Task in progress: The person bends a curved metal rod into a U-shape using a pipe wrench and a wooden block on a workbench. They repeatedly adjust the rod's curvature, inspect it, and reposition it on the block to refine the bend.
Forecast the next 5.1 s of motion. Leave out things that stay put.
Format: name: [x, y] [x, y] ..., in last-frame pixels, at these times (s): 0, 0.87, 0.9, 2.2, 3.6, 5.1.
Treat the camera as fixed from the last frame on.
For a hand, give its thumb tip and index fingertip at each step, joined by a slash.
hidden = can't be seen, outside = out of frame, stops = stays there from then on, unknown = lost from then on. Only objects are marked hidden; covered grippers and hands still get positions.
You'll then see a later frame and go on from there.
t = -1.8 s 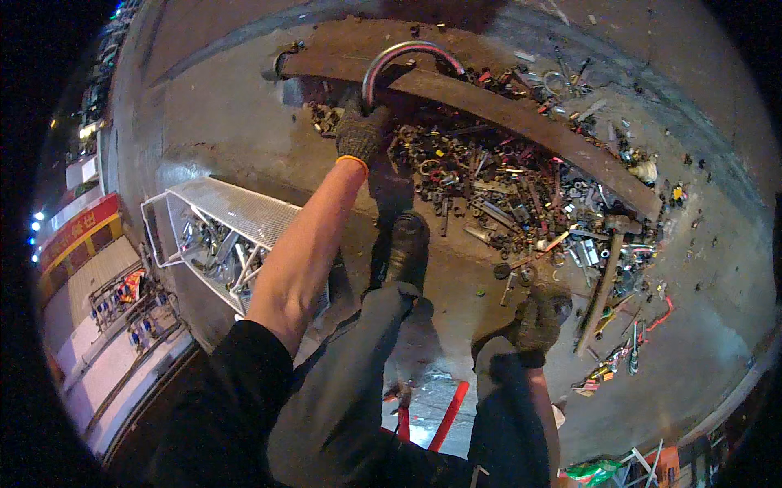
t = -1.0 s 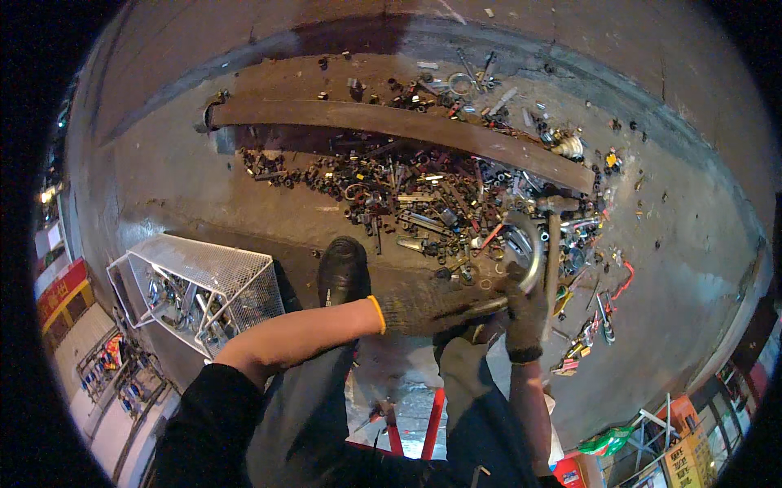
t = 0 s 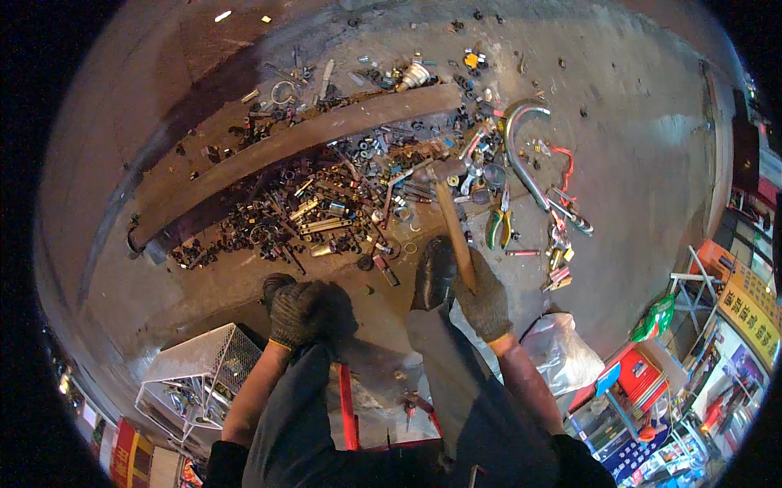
wooden-handled hammer: [448, 213] [470, 241] [477, 242] stops
chrome and brass faucet body: [474, 139] [474, 139] [474, 139] [380, 264] [453, 268] [373, 256]
small metal valve fitting: [558, 232] [558, 232] [558, 232] [558, 232] [517, 246] [407, 259]
left hand: [321, 307]/[321, 286] [318, 304]/[320, 285] [318, 303]/[320, 284] [341, 265]/[334, 253] [386, 255]/[394, 255] [415, 297]/[419, 254]
right hand: [457, 283]/[471, 253] [490, 257]/[498, 232] [494, 243]/[501, 219] [349, 301]/[346, 288] [507, 270]/[515, 260] [425, 267]/[422, 250]

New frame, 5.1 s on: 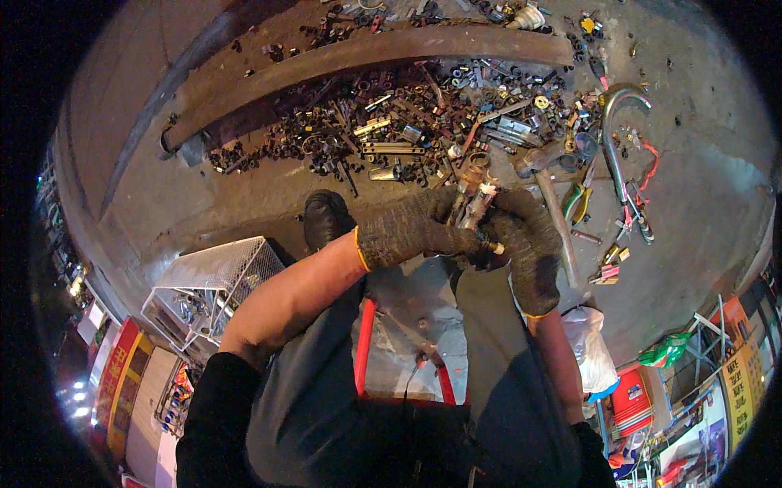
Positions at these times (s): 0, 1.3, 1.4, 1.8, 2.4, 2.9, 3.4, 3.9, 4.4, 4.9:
thin straight metal tube: [638, 193] [638, 193] [638, 193] [638, 193] [638, 193] [638, 193] [640, 202] [642, 221] [637, 226] [620, 225]
black-handled screwdriver: [641, 223] [641, 223] [641, 223] [641, 223] [641, 223] [641, 224] [622, 217] [630, 235] stops
cross-shaped metal key: hidden [621, 222] [621, 222] [621, 222] [634, 219] [592, 241] stops
left hand: [481, 253]/[495, 206] [164, 314]/[151, 296] [170, 305]/[156, 277] [203, 291]/[207, 249] [395, 373]/[392, 323] [381, 364]/[380, 321] [408, 395]/[417, 354] [393, 392]/[408, 350] [398, 393]/[400, 361] [402, 398]/[398, 366]
right hand: [497, 222]/[498, 202] [487, 260]/[490, 248] [493, 265]/[493, 254] [511, 287]/[513, 276] [615, 229]/[627, 224] [632, 216]/[631, 212] [630, 206]/[636, 206] [630, 237]/[644, 232] [628, 243]/[640, 233] [618, 238]/[626, 223]

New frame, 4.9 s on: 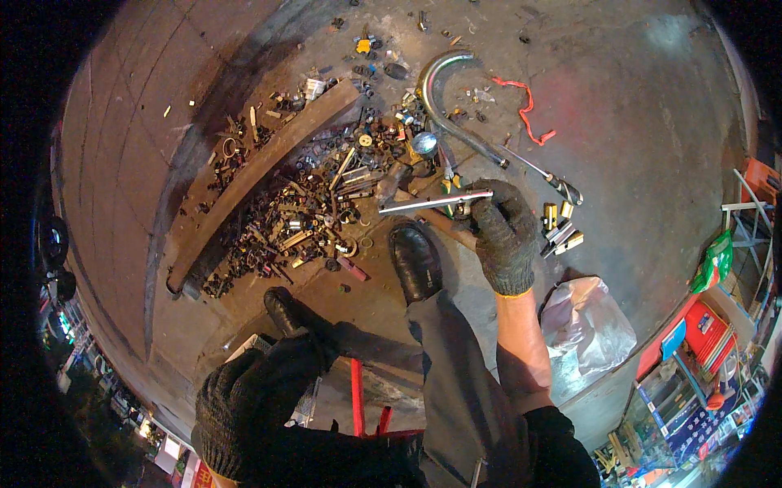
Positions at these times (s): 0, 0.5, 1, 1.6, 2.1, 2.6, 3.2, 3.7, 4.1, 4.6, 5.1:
wooden-handled hammer: [435, 217] [435, 217] [435, 217] [458, 210] [472, 206] [424, 162] [352, 130] [344, 131] [333, 109] [331, 109] [363, 115]
thin straight metal tube: [436, 201] [433, 214] [355, 265] [326, 254] [278, 158] [276, 158] [288, 150] [292, 145] [295, 143] [295, 145] [318, 143]
left hand: [276, 400]/[259, 376] [284, 395]/[267, 371] [286, 370]/[285, 329] [311, 272]/[326, 284] [284, 179]/[300, 181] [281, 175]/[296, 178] [293, 167]/[303, 161] [293, 160]/[307, 158] [297, 161]/[309, 159] [306, 168]/[319, 165] [325, 165]/[335, 163]
right hand: [467, 210]/[472, 189] [479, 202]/[465, 188] [393, 266]/[387, 251] [371, 243]/[364, 224] [490, 243]/[495, 226] [399, 228]/[411, 216] [344, 195]/[359, 177] [352, 166]/[368, 163] [325, 171]/[341, 156] [339, 154]/[355, 164] [373, 160]/[381, 163]

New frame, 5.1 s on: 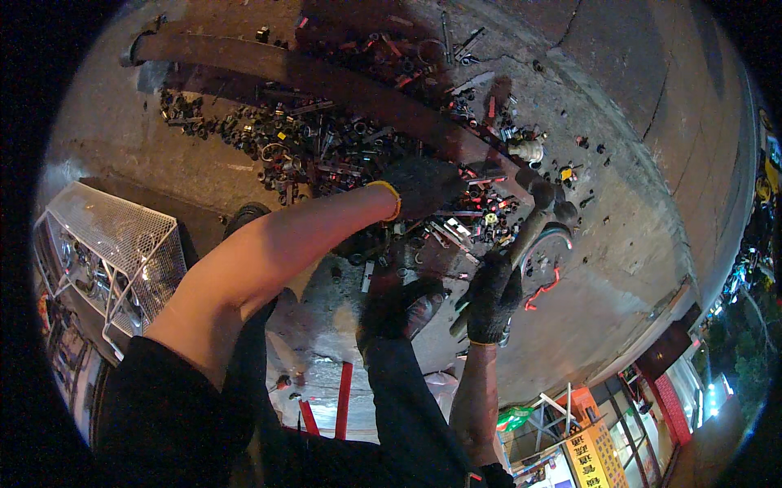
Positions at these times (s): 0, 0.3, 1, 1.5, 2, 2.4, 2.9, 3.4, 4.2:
wooden-handled hammer: [530, 229] [531, 233] [522, 219] [536, 245] [571, 352] [532, 264] [516, 235] [523, 252] [532, 265]
thin straight metal tube: [480, 179] [496, 173] [490, 181] [494, 183] [494, 181] [496, 188] [490, 194] [497, 184] [497, 186]
left hand: [453, 188]/[450, 188] [477, 191]/[468, 189] [475, 188]/[460, 183] [476, 189]/[463, 183] [476, 196]/[465, 185] [478, 190]/[469, 185] [478, 194]/[467, 187] [479, 188]/[465, 182] [480, 186]/[462, 184]
right hand: [504, 263]/[491, 254] [502, 265]/[496, 259] [500, 258]/[503, 253] [501, 263]/[498, 262] [529, 303]/[523, 293] [500, 273]/[500, 264] [490, 269]/[498, 266] [499, 269]/[500, 264] [504, 272]/[514, 255]

